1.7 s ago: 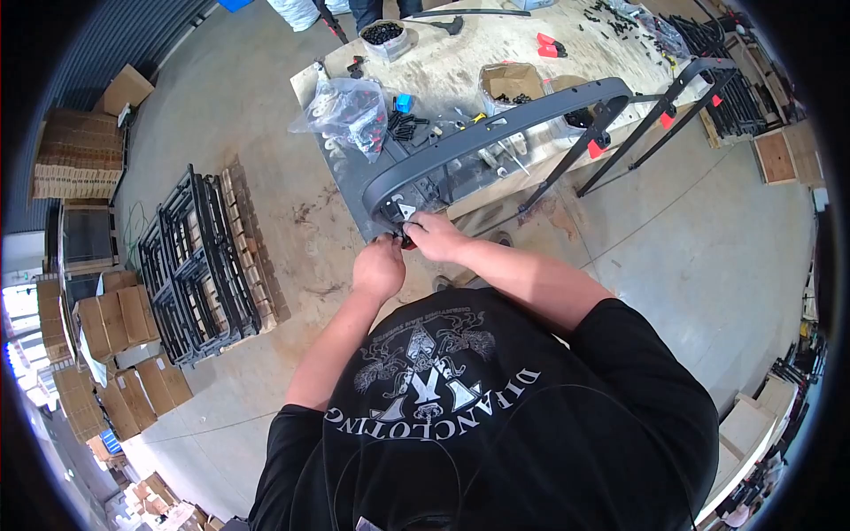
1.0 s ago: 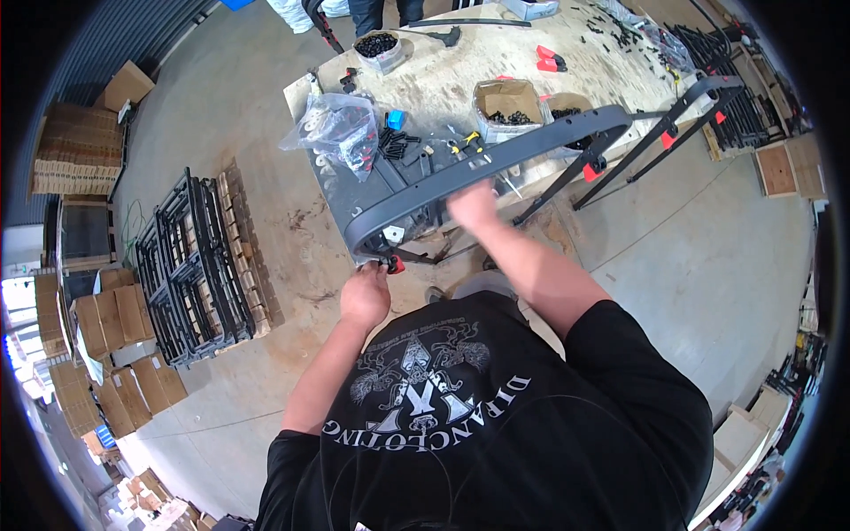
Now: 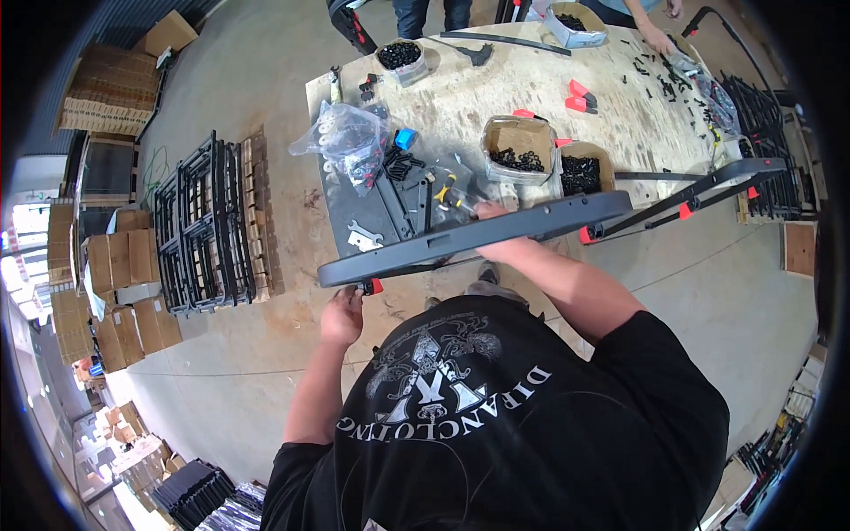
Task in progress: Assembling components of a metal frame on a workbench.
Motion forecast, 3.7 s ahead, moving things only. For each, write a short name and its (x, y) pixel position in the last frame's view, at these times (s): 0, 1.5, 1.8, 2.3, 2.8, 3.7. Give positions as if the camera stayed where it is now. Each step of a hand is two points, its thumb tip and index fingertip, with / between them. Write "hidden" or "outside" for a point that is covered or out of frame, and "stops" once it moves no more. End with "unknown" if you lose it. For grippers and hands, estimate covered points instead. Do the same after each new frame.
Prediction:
black U-shaped metal frame with red levers: (478, 235) (436, 227) stops
yellow and black T-handle hex key: (448, 190) (352, 279) (350, 283) stops
steel ratchet wrench: (467, 203) (477, 322) (491, 325) (476, 319) (403, 283) (389, 281)
left hand: (359, 294)/(358, 292) (350, 276)/(347, 276) (348, 281)/(345, 280) (350, 281)/(349, 275) (348, 276)/(354, 276) (354, 275)/(353, 284)
right hand: (469, 234)/(479, 217) (469, 336)/(481, 328) (483, 340)/(495, 335) (469, 335)/(480, 327) (398, 291)/(405, 280) (390, 287)/(398, 283)

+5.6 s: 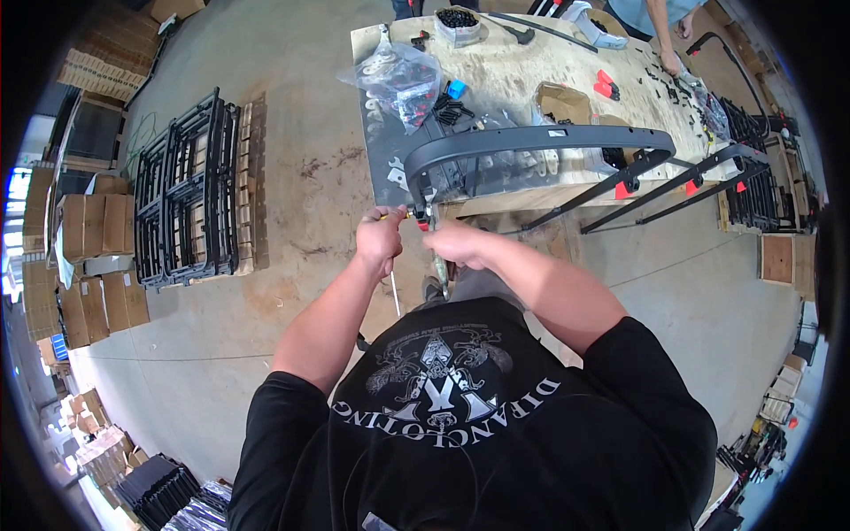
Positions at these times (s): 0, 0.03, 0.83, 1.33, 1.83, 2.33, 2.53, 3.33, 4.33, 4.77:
yellow and black T-handle hex key: (386, 218) (386, 221) (392, 219) (391, 221) (390, 220) (388, 226) (390, 224) (388, 227) (391, 220) (358, 226)
steel ratchet wrench: (437, 252) (438, 257) (438, 250) (438, 236) (439, 238) (437, 249) (436, 248) (439, 246) (470, 230) (559, 277)
left hand: (402, 206)/(400, 215) (403, 207)/(401, 216) (407, 208)/(404, 216) (406, 208)/(402, 215) (404, 208)/(400, 215) (415, 252)/(399, 246) (415, 243)/(405, 245) (415, 252)/(406, 257) (411, 224)/(403, 228) (382, 221)/(376, 230)
right hand: (430, 253)/(434, 254) (431, 251)/(434, 251) (429, 253)/(435, 252) (432, 253)/(441, 244) (432, 249)/(443, 238) (423, 270)/(443, 254) (424, 270)/(440, 256) (430, 270)/(447, 239) (461, 239)/(462, 233) (547, 283)/(547, 280)

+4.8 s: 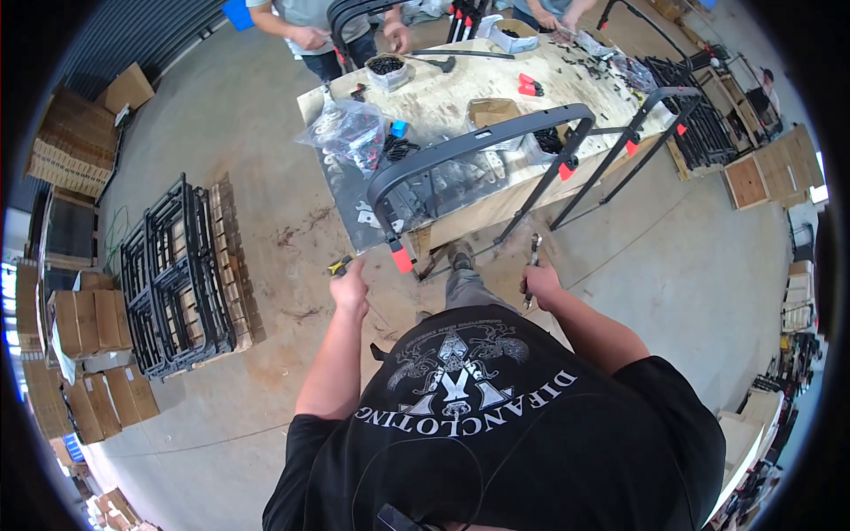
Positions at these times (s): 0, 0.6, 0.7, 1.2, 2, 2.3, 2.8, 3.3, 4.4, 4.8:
yellow and black T-handle hex key: (340, 267) (517, 198) (538, 194) (593, 175) (568, 165) (568, 166) (575, 169) (573, 168) (577, 162) (577, 161)
steel ratchet wrench: (533, 264) (498, 219) (493, 209) (542, 185) (570, 191) (570, 185) (570, 197) (564, 199) stops
left hand: (360, 257)/(357, 267) (506, 218)/(502, 204) (512, 209)/(504, 202) (552, 187)/(544, 188) (574, 176)/(570, 175) (572, 171)/(572, 175) (574, 190)/(567, 187) (568, 187)/(564, 189) (576, 199)/(562, 206) (566, 195)/(556, 197)
right hand: (523, 272)/(522, 270) (507, 200)/(488, 197) (528, 195)/(508, 191) (590, 173)/(586, 175) (571, 153)/(566, 165) (572, 154)/(568, 165) (573, 156)/(576, 173) stops

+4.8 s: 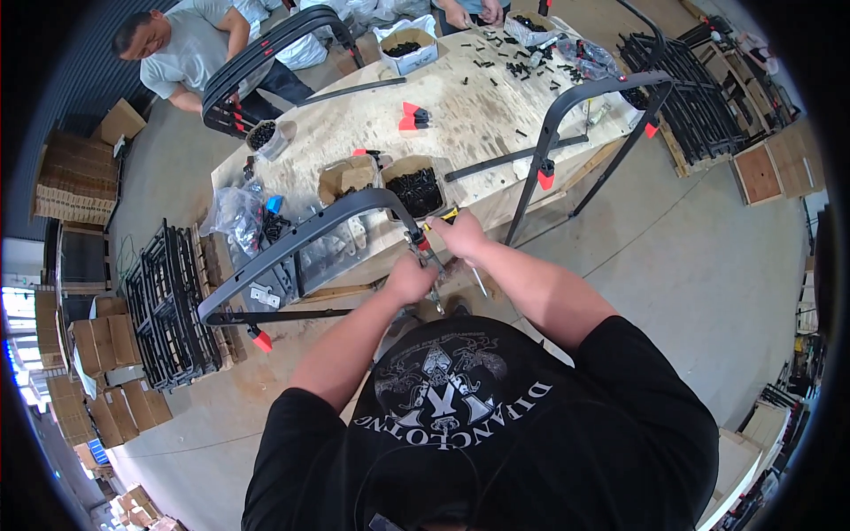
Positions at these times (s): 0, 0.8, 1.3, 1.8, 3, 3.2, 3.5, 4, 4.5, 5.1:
black U-shaped metal frame with red levers: (294, 240) (294, 240) (294, 240) (294, 240) (294, 240) (294, 240) (294, 240) (305, 241) (343, 230) (339, 228)
yellow and black T-handle hex key: (446, 218) (448, 218) (445, 221) (450, 220) (448, 222) (446, 221) (441, 221) (468, 212) (358, 276) (305, 213)
steel ratchet wrench: (426, 272) (426, 265) (423, 261) (429, 268) (427, 267) (399, 275) (338, 253) (326, 252) stops
left hand: (428, 264)/(418, 266) (435, 263)/(423, 269) (428, 266)/(414, 266) (430, 266)/(422, 274) (433, 266)/(418, 264) (407, 267)/(407, 272) (351, 266)/(346, 257) (353, 303)/(347, 297) (293, 349)/(295, 347) (276, 335)/(275, 332)
right hand: (428, 220)/(452, 224) (432, 219)/(454, 222) (428, 222)/(450, 226) (431, 224)/(453, 223) (451, 268)/(458, 267) (450, 238)/(461, 218) (432, 231)/(439, 217) (449, 222)/(474, 204) (348, 273)/(350, 270) (417, 272)/(434, 259)

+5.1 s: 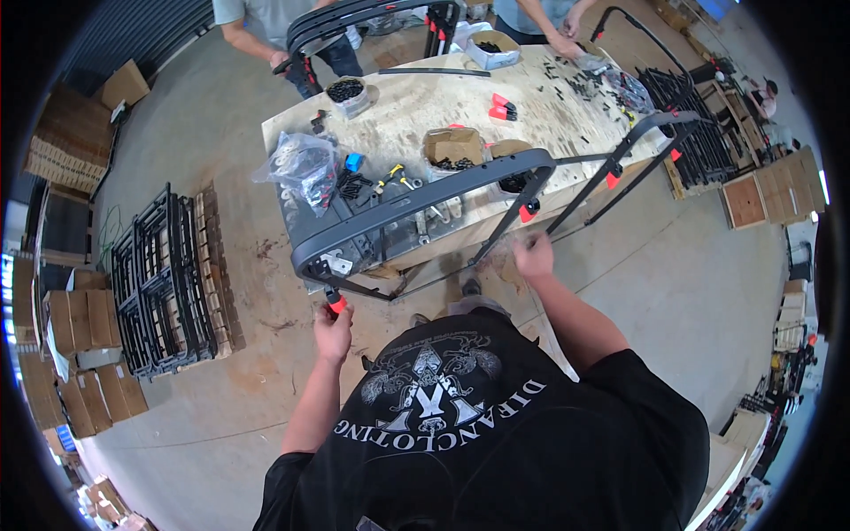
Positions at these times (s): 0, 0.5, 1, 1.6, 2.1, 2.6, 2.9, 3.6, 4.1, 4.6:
black U-shaped metal frame with red levers: (422, 198) (424, 204) (434, 206) (431, 217) (426, 215) (424, 214) (423, 219) (440, 206) (435, 211) (426, 203)
left hand: (346, 307)/(341, 304) (340, 291)/(339, 298) (340, 296)/(335, 303) (340, 298)/(339, 308) (346, 298)/(342, 307) (352, 296)/(333, 291) (350, 293)/(345, 292) (347, 291)/(338, 287) (350, 291)/(341, 281) (349, 290)/(340, 290)
right hand: (507, 246)/(520, 236) (517, 214)/(528, 212) (528, 211)/(523, 218) (535, 211)/(537, 228) (537, 206)/(543, 225) (528, 225)/(543, 229) (530, 229)/(545, 232) (512, 224)/(525, 205) (513, 229)/(517, 212) (563, 175)/(568, 169)

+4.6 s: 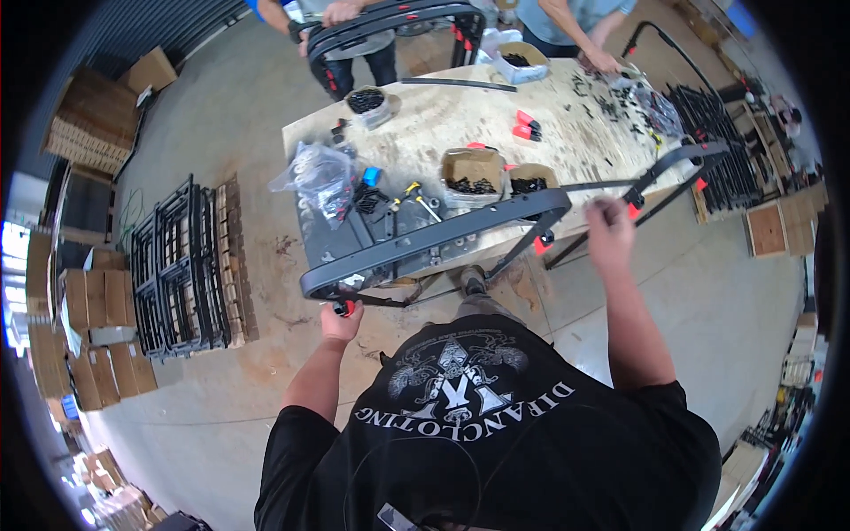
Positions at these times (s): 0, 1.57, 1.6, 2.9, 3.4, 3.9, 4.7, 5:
small red and black plastic insert: hidden hidden hidden (364, 237) (397, 241) (390, 241) (408, 238) (394, 244)
left hand: (360, 304)/(352, 302) (335, 203)/(331, 192) (325, 211)/(321, 200) (369, 247)/(369, 224) (389, 253)/(389, 234) (395, 256)/(389, 237) (398, 251)/(402, 232) (387, 261)/(393, 226)
right hand: (577, 212)/(584, 205) (390, 192)/(388, 186) (385, 194)/(383, 187) (386, 192)/(385, 180) (385, 187)/(384, 175) (383, 188)/(383, 176) (378, 191)/(384, 185) (374, 192)/(381, 185)

